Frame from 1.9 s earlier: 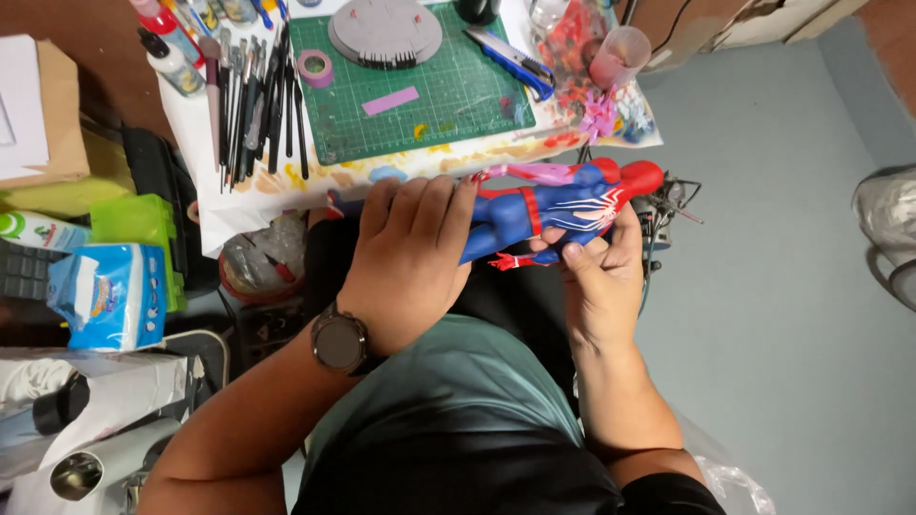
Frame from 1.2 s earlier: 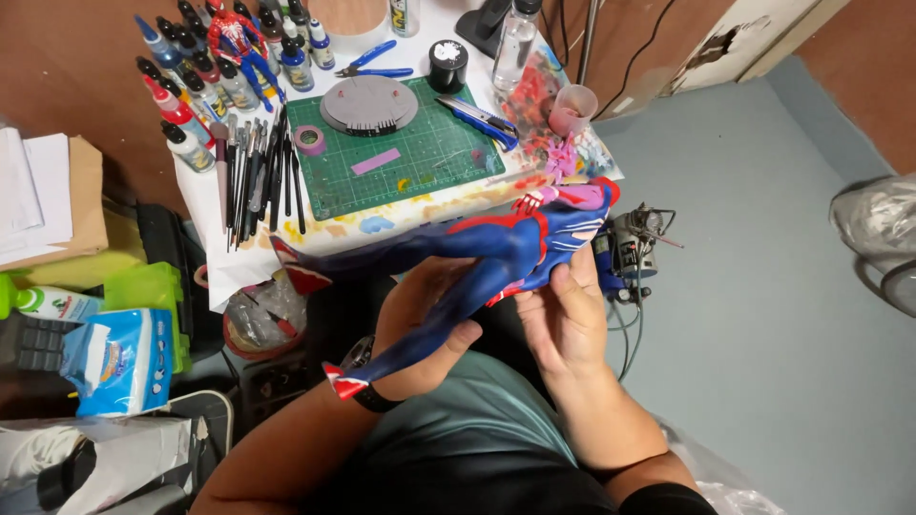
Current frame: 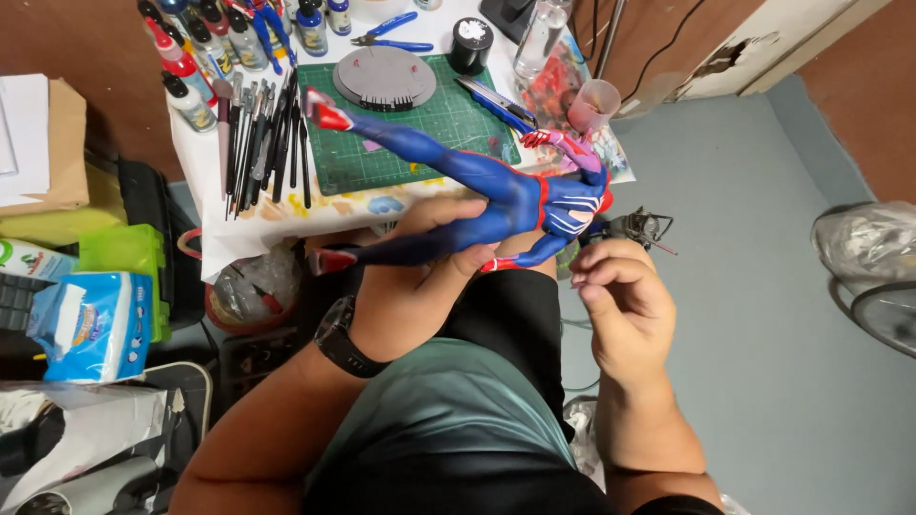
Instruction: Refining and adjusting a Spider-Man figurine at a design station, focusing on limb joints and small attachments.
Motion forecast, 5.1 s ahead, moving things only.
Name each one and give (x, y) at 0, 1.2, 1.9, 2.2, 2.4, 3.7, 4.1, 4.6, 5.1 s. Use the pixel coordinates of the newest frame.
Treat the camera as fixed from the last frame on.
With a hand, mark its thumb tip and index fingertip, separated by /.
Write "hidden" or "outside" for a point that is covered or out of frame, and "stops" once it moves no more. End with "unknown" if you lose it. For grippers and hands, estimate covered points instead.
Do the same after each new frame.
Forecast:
left hand: (494, 246)/(478, 205) (487, 216)/(483, 193) (488, 211)/(483, 196) (492, 211)/(487, 198) (493, 211)/(487, 197) (492, 214)/(487, 195) (494, 225)/(488, 204) stops
right hand: (586, 283)/(593, 282) (513, 255)/(517, 229) (516, 248)/(523, 227) (514, 250)/(521, 231) (511, 252)/(519, 235) (503, 259)/(516, 248) (501, 263)/(519, 251) stops

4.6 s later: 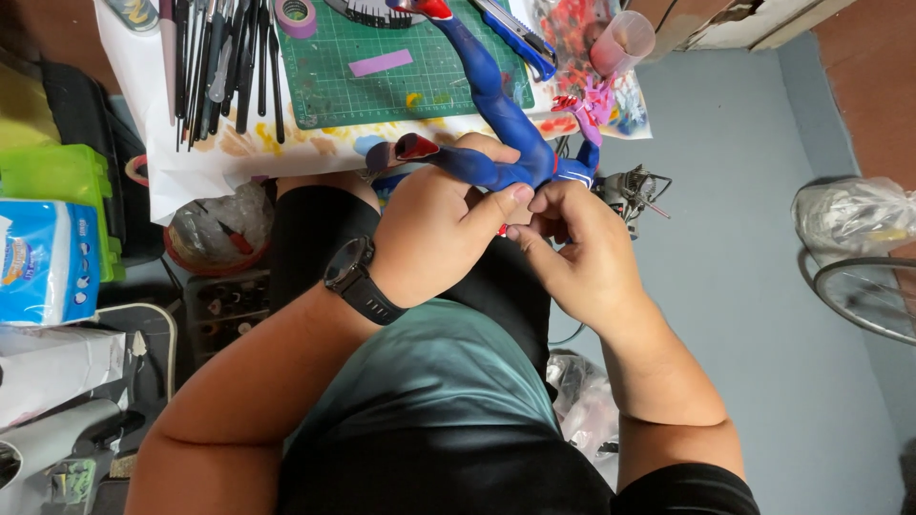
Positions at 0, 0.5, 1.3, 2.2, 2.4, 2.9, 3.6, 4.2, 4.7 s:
large red and blue Spider-Man figurine: (537, 163) (537, 168) (547, 183) (550, 179) (551, 175) (549, 170) stops
left hand: (516, 184)/(511, 156) (516, 186)/(511, 156) (517, 188)/(518, 169) (516, 212)/(517, 178) (520, 213)/(513, 177) (523, 215)/(516, 174) (518, 207)/(510, 169) stops
right hand: (510, 233)/(530, 213) (514, 229)/(533, 216) (530, 254)/(526, 248) (547, 245)/(545, 244) (546, 246)/(545, 250) (550, 238)/(550, 248) (539, 233)/(546, 244) stops

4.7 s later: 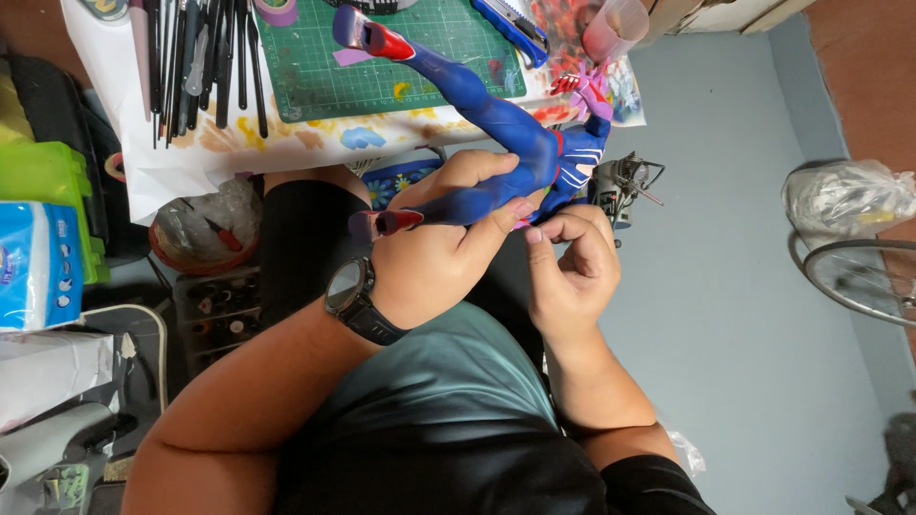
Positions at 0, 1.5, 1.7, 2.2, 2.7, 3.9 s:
left hand: (513, 199)/(504, 159) (515, 205)/(506, 166) (513, 205)/(503, 165) (505, 202)/(496, 168) (502, 200)/(500, 166) (512, 215)/(495, 177)
right hand: (533, 227)/(541, 237) (524, 223)/(539, 236) (526, 224)/(535, 236) (534, 230)/(537, 235) (541, 236)/(539, 239) (535, 246)/(554, 209)

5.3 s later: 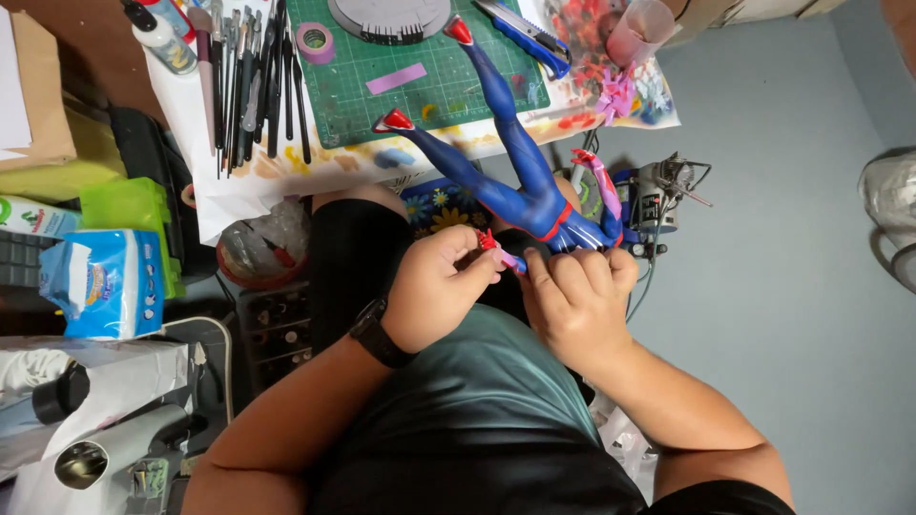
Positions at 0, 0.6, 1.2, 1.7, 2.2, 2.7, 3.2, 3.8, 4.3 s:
large red and blue Spider-Man figurine: (547, 215) (544, 217) (533, 249) (538, 259) stops
left hand: (497, 252)/(497, 251) (499, 257)/(511, 256) (503, 271)/(501, 273) (504, 275)/(500, 282) (503, 282)/(500, 280) (502, 282)/(495, 281) (502, 280)/(494, 287) (502, 279)/(494, 287) (500, 282)/(498, 281)
right hand: (526, 270)/(528, 256) (530, 270)/(530, 259) (510, 294)/(517, 281) (511, 306)/(522, 292) (512, 294)/(515, 296) stops

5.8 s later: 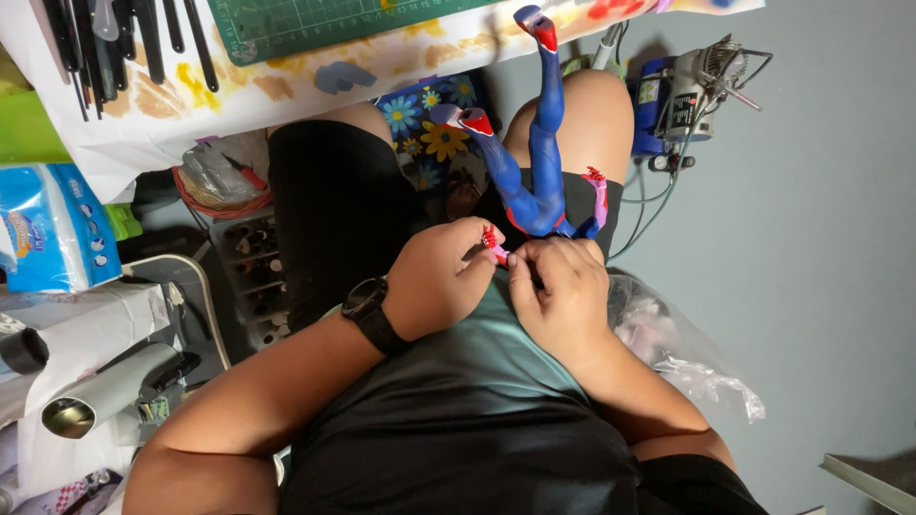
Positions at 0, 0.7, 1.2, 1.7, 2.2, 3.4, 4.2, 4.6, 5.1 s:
large red and blue Spider-Man figurine: (540, 215) (538, 213) (540, 224) (545, 250) (549, 258) (550, 238) stops
left hand: (495, 249)/(491, 242) (494, 246)/(493, 242) (493, 247)/(492, 245) (495, 258)/(458, 279) (496, 268)/(495, 257) (499, 248)/(485, 256) (494, 249)/(481, 250) (495, 253)/(483, 258) (494, 252)/(488, 244)
right hand: (511, 255)/(518, 262) (511, 255)/(514, 258) (524, 267)/(514, 257) (528, 296)/(513, 281) (527, 298)/(523, 291) (527, 290)/(508, 255) (522, 290)/(503, 248) stops

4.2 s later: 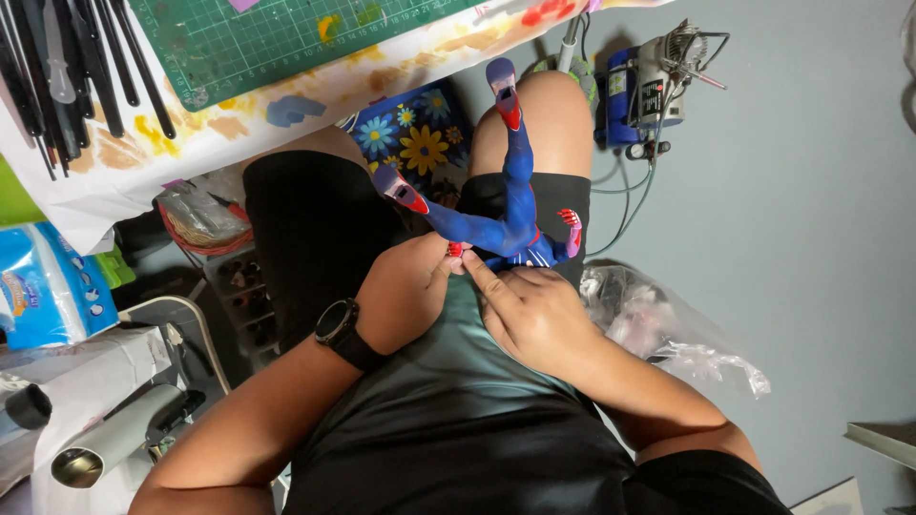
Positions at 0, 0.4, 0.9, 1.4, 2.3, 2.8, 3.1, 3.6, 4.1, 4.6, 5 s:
large red and blue Spider-Man figurine: (515, 237) (514, 239) (516, 238) (515, 235) (512, 235) (511, 233) (510, 229) (494, 216) (493, 217) (497, 247) (433, 280)
left hand: (466, 256)/(455, 258) (466, 260)/(456, 266) (465, 259)/(460, 252) (460, 255)/(455, 249) (460, 250)/(448, 262) (464, 258)/(457, 255) (466, 264)/(469, 236) (465, 262)/(474, 240) (470, 267)/(481, 257) (443, 354)/(448, 319) (378, 365)/(369, 324)
right hand: (493, 293)/(469, 254) (490, 293)/(468, 255) (491, 293)/(468, 253) (489, 294)/(480, 250) (499, 293)/(478, 266) (498, 292)/(478, 268) (495, 291)/(480, 261) (488, 280)/(486, 259) (495, 280)/(496, 262) (526, 303)/(526, 289) (512, 301)/(502, 303)

